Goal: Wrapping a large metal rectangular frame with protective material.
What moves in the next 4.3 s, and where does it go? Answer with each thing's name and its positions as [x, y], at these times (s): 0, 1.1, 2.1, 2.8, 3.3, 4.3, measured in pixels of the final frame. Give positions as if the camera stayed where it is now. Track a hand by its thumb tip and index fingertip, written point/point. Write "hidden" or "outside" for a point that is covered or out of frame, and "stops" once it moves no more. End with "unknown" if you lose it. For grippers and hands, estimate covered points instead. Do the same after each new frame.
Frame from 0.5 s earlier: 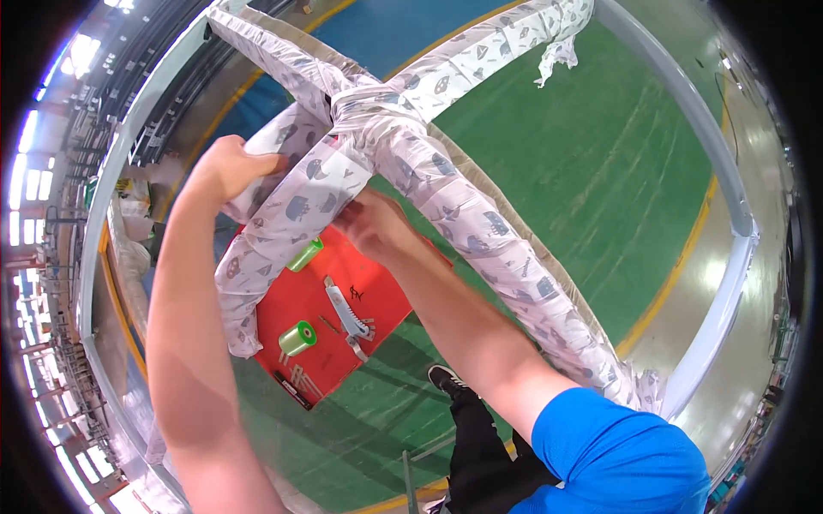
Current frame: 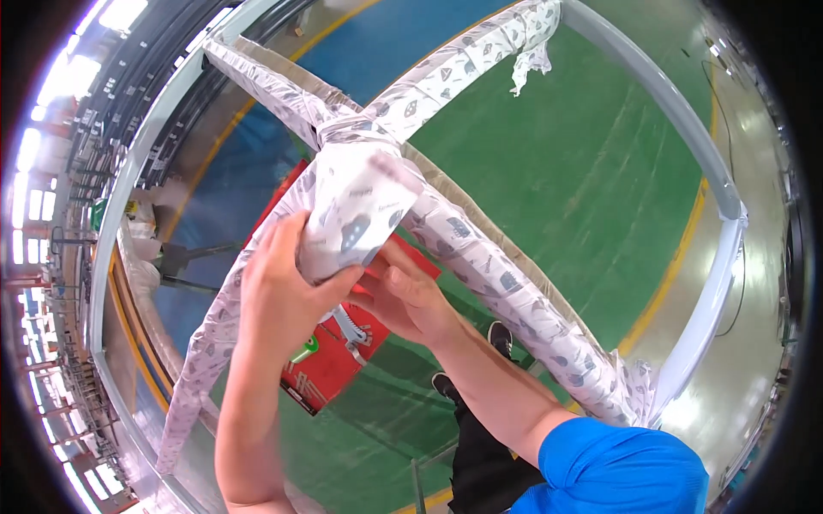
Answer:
roll of white patterned wrapping material: [358, 216] [326, 229] [355, 249] [382, 295] [401, 318] [403, 303]
left hand: [347, 267]/[307, 210] [270, 179]/[269, 168] [331, 290]/[306, 234] [337, 197]/[295, 201] [330, 189]/[301, 193] [387, 244]/[380, 209]
right hand: [394, 263]/[353, 238] [340, 197]/[335, 197] [388, 244]/[343, 215] [377, 287]/[376, 255] [381, 336]/[408, 275] [400, 287]/[404, 277]

